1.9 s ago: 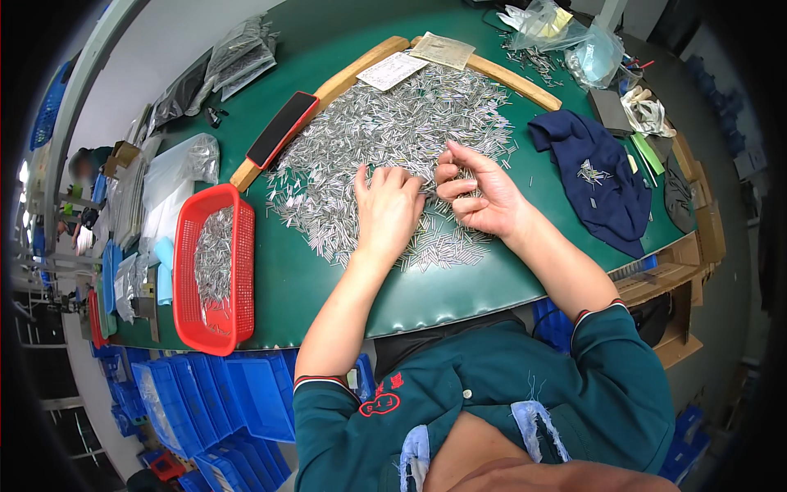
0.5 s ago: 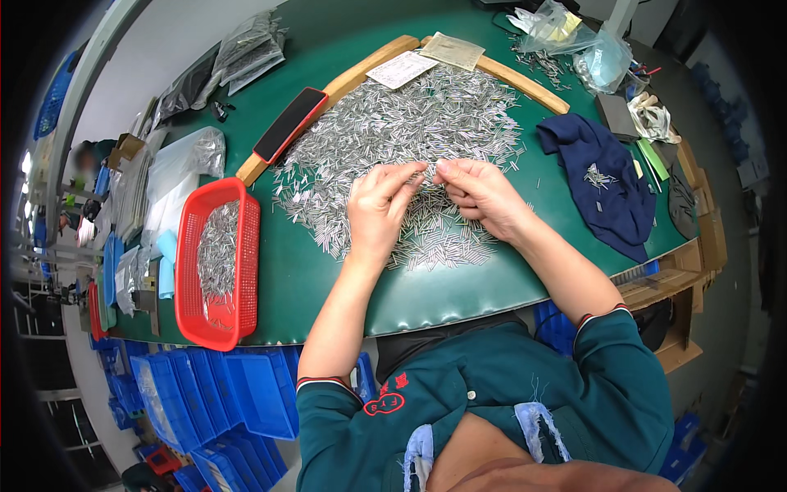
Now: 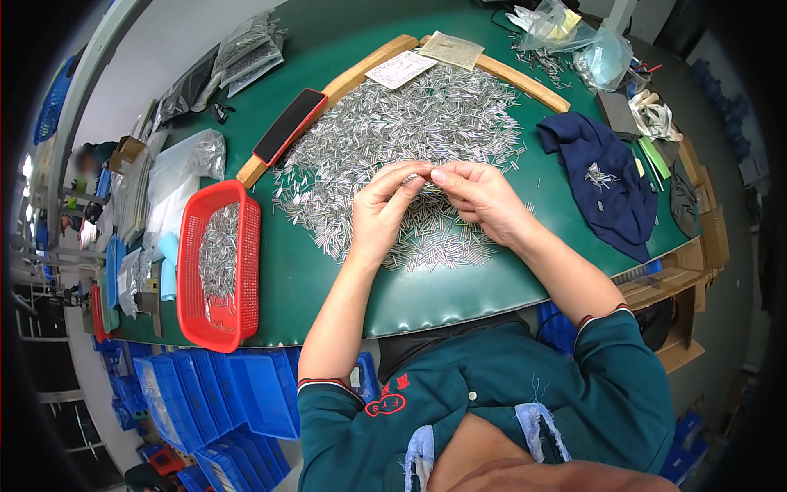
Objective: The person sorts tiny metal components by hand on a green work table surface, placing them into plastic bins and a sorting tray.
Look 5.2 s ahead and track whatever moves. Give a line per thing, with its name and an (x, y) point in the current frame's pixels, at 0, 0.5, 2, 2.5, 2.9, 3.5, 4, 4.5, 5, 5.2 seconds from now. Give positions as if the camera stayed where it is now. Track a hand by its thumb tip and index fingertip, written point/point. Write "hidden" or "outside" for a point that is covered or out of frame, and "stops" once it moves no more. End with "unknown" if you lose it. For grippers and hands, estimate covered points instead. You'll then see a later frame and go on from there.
bunch of small metal pins: (421, 177) (432, 179) (438, 182) (464, 193) (457, 183) (446, 169) (477, 179) (424, 174) stops
left hand: (422, 181)/(428, 168) (427, 190)/(432, 166) (429, 189)/(435, 165) (433, 190)/(440, 160) (432, 192)/(429, 148) (417, 213)/(398, 172) (416, 191)/(414, 183) (412, 175)/(420, 162) (420, 180)/(425, 165) (421, 181)/(424, 164)
right hand: (437, 171)/(427, 182) (431, 182)/(428, 185) (440, 171)/(440, 184) (449, 160)/(447, 184) (430, 188)/(425, 187) (450, 161)/(443, 175) (463, 148)/(460, 165) (437, 172)/(429, 182) stops

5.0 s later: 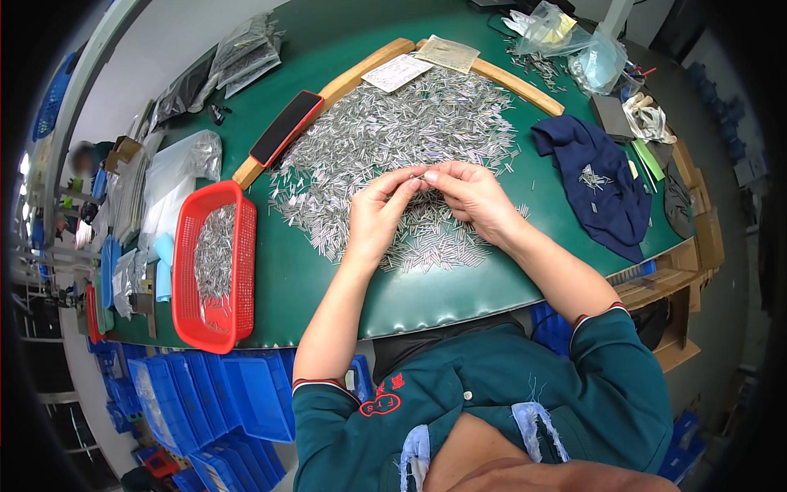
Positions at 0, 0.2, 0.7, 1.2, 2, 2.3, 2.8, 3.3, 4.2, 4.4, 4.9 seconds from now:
bunch of small metal pins: (421, 177) (420, 178) (419, 180) (419, 178) (435, 175) (437, 173) (469, 187) (422, 177) (429, 178) stops
left hand: (416, 182)/(420, 167) (416, 183)/(419, 166) (418, 185)/(419, 167) (417, 183)/(421, 164) (419, 186)/(409, 161) (428, 209)/(414, 180) (411, 182)/(411, 177) (416, 182)/(419, 175) (419, 183)/(424, 167) (418, 181)/(426, 168) (423, 187)/(429, 161)
right hand: (430, 173)/(425, 181) (428, 175)/(424, 179) (429, 184)/(420, 177) (428, 184)/(421, 177) (439, 167)/(434, 180) (441, 165)/(436, 177) (459, 157)/(452, 178) (430, 176)/(431, 187) (439, 167)/(435, 180) (443, 166)/(438, 179) (435, 172)/(432, 189)

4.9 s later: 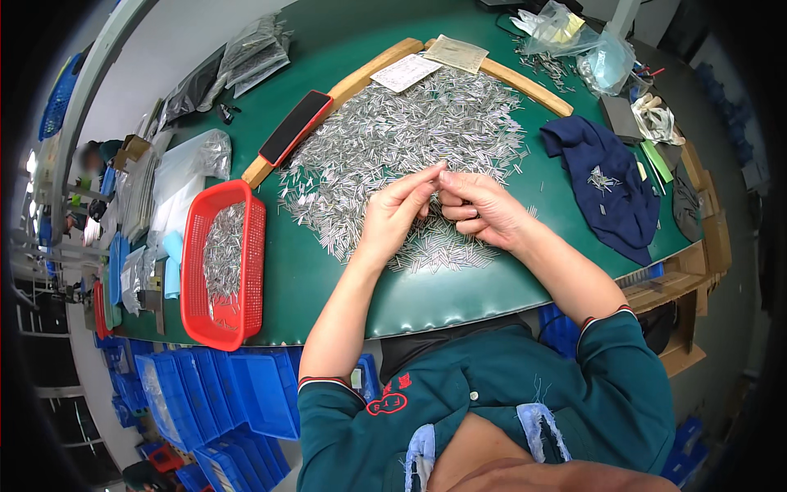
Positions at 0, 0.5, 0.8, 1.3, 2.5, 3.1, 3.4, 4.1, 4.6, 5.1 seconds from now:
bunch of small metal pins: (439, 181) (445, 171) (473, 189) (426, 179) (424, 178) hidden hidden (439, 182) (440, 183) (463, 198)
left hand: (431, 188)/(436, 162) (427, 213)/(410, 169) (428, 209)/(424, 193) (424, 187)/(423, 178) (426, 183)/(433, 170) (424, 193)/(427, 176) (431, 189)/(435, 168) (432, 189)/(436, 170) (433, 189)/(437, 171) (439, 192)/(443, 174)
right hand: (443, 173)/(440, 190) (450, 162)/(444, 174) (454, 159)/(449, 169) (439, 173)/(440, 186) (443, 175)/(430, 179) (430, 188)/(432, 185) (439, 177)/(437, 191) (445, 173)/(440, 190) (445, 174)/(444, 191) (451, 160)/(445, 189)

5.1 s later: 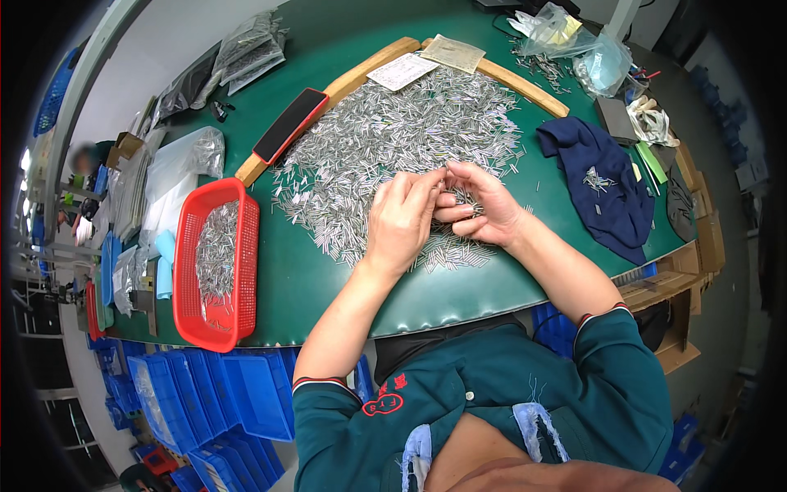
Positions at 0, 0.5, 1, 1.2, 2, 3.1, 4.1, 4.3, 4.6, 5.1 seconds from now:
bunch of small metal pins: (461, 197) (465, 189) (468, 181) (485, 169) (511, 148) hidden hidden hidden hidden hidden
left hand: (436, 191)/(441, 172) (433, 190)/(436, 167) (423, 155)/(387, 119) (450, 180)/(424, 130) (410, 173)/(398, 158) (396, 190)/(365, 153) (412, 196)/(401, 170) (398, 204)/(389, 175) (408, 216)/(391, 177) (409, 198)/(405, 183)
right hand: (449, 158)/(443, 187) (435, 173)/(437, 188) (454, 149)/(451, 166) (481, 126)/(470, 146) (504, 108)/(503, 117) (229, 151)/(237, 151) (439, 185)/(431, 157) (447, 175)/(442, 156) (448, 197)/(451, 178) (427, 194)/(434, 183)

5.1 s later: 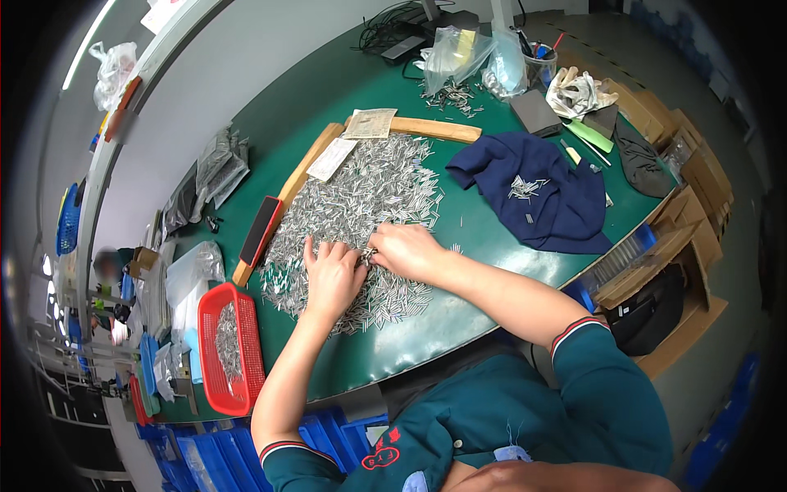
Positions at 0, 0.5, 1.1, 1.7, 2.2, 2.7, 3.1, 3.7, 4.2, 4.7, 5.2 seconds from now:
bunch of small metal pins: (368, 255) (366, 259) (358, 249) (363, 249) (358, 252) (367, 251) (370, 249) (367, 249) (367, 249) (372, 235) (360, 251)
left hand: (362, 268)/(355, 257) (360, 267)/(357, 260) (359, 255)/(355, 247) (362, 256)/(361, 243) (354, 252)/(361, 241) (367, 260)/(362, 244) (361, 258)/(361, 244) (363, 258)/(363, 240) (369, 261)/(365, 237) (370, 271)/(356, 252) (360, 257)/(360, 248)
right hand: (375, 261)/(379, 249) (375, 262)/(379, 250) (368, 251)/(369, 246) (367, 250)/(369, 247) (367, 246)/(361, 250) (366, 240)/(375, 253) (374, 237)/(375, 249) (374, 236)/(369, 247) (365, 249)/(371, 258) (375, 226)/(372, 237) (363, 246)/(366, 252)

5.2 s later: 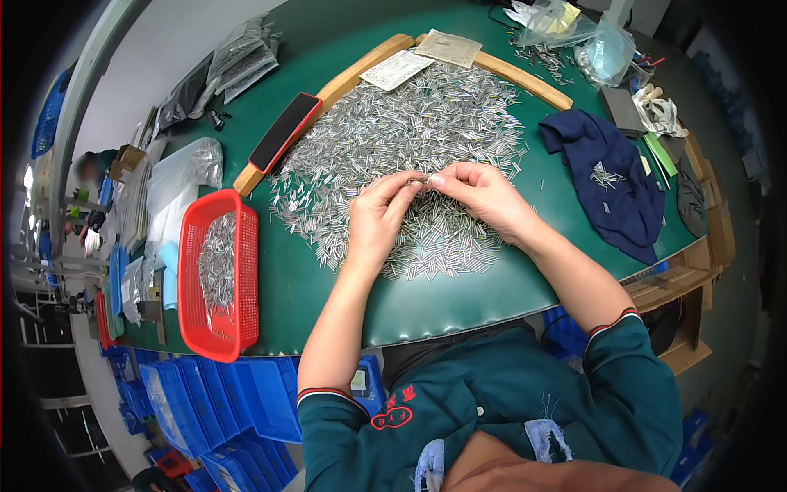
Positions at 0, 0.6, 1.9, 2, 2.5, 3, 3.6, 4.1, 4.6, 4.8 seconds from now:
bunch of small metal pins: (422, 182) (430, 184) (434, 188) (434, 186) (437, 185) (444, 188) (495, 145) (453, 158) (428, 180) (426, 180)
left hand: (416, 189)/(417, 178) (425, 192)/(428, 169) (438, 196)/(430, 176) (439, 198)/(429, 178) (442, 200)/(432, 180) (439, 199)/(431, 172) (456, 219)/(412, 160) (423, 188)/(420, 176) (427, 188)/(429, 170) (427, 187)/(429, 169)

